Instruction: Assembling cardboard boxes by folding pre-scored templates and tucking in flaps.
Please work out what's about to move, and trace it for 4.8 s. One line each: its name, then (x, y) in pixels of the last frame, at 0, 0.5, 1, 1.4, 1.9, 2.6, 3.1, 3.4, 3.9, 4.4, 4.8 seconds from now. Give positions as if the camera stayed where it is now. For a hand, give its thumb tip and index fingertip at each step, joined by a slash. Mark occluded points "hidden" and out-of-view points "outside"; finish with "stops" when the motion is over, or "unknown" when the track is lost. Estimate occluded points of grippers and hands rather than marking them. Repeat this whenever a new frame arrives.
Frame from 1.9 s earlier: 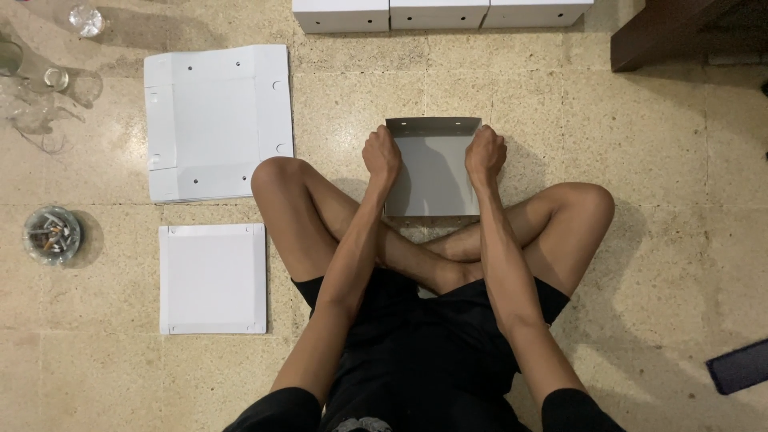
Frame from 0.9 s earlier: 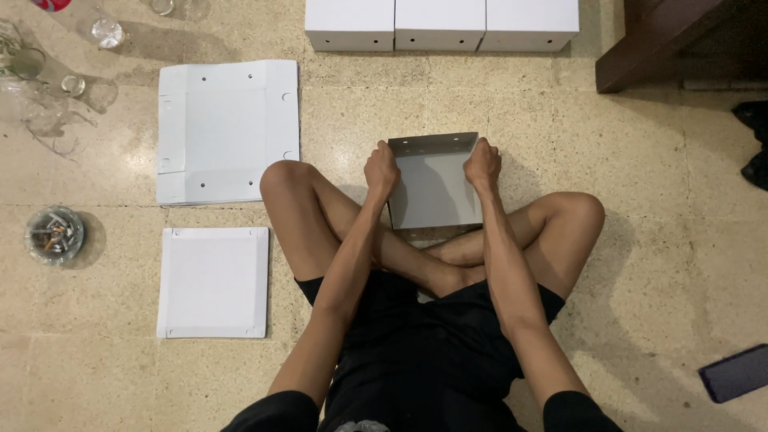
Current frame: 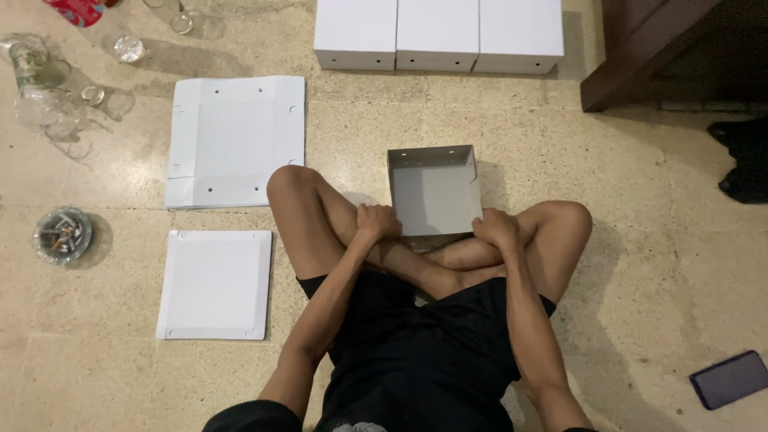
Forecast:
open cardboard box with gray interior: (434, 192) (437, 190) (437, 187) (440, 166) (418, 145) (428, 146) (427, 141) (403, 139) (435, 150) (432, 138) (408, 135)
left hand: (398, 224)/(385, 223) (389, 208)/(387, 217) (386, 206)/(387, 216) (391, 185)/(373, 177) (385, 186)/(371, 163) (395, 187)/(389, 168) (395, 175)/(360, 161) (379, 177)/(363, 161) (412, 193)/(391, 166) (395, 166)/(366, 159) (380, 174)/(364, 161)
right hand: (479, 218)/(488, 228) (485, 219)/(484, 231) (482, 213)/(487, 221) (465, 196)/(472, 200) (465, 194)/(487, 168) (459, 184)/(466, 166) (454, 194)/(458, 177) (450, 193)/(454, 186) (456, 182)/(477, 163) (462, 192)/(462, 177) (462, 192)/(478, 172)

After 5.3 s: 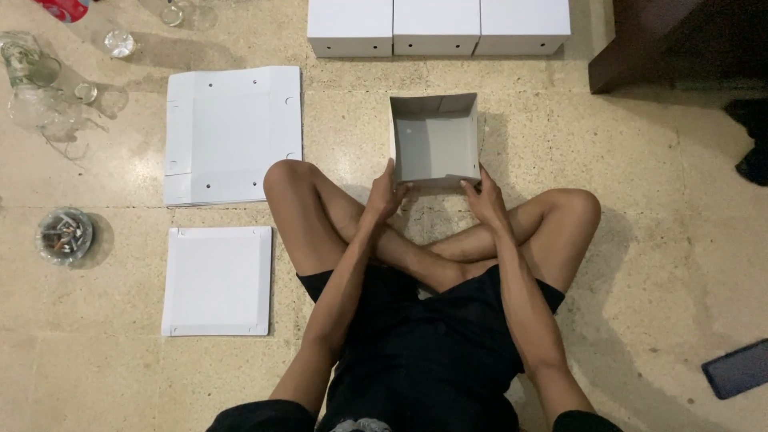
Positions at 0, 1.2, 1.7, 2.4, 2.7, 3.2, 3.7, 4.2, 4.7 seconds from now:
open cardboard box with gray interior: (434, 139) (432, 143) (432, 140) (436, 148) (437, 149) (411, 141) (432, 149) (435, 154) (433, 178)
left hand: (409, 187)/(390, 160) (415, 192)/(394, 163) (399, 163)/(366, 156) (418, 196)/(391, 160) (396, 190)/(402, 177) (392, 165)/(358, 161) (423, 195)/(393, 163) (402, 191)/(393, 193) (389, 226)/(381, 214)
right hand: (462, 180)/(476, 163) (463, 182)/(480, 163) (471, 188)/(468, 178) (463, 185)/(478, 164) (469, 185)/(473, 169) (479, 196)/(466, 199) (464, 190)/(476, 171) (469, 187)/(475, 190) (477, 208)/(487, 211)

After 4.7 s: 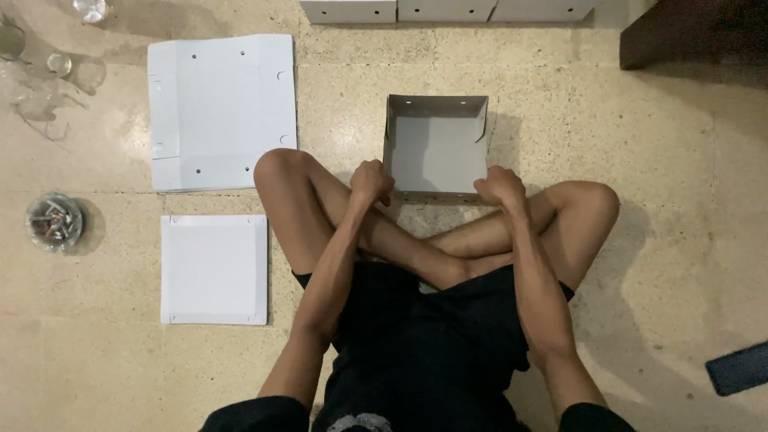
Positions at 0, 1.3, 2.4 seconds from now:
open cardboard box with gray interior: (436, 148) (442, 148) (433, 123)
left hand: (387, 200)/(378, 187) (394, 115)/(395, 115) (288, 228)/(285, 209)
right hand: (482, 184)/(492, 185) (489, 111)/(485, 125) (425, 177)/(446, 142)

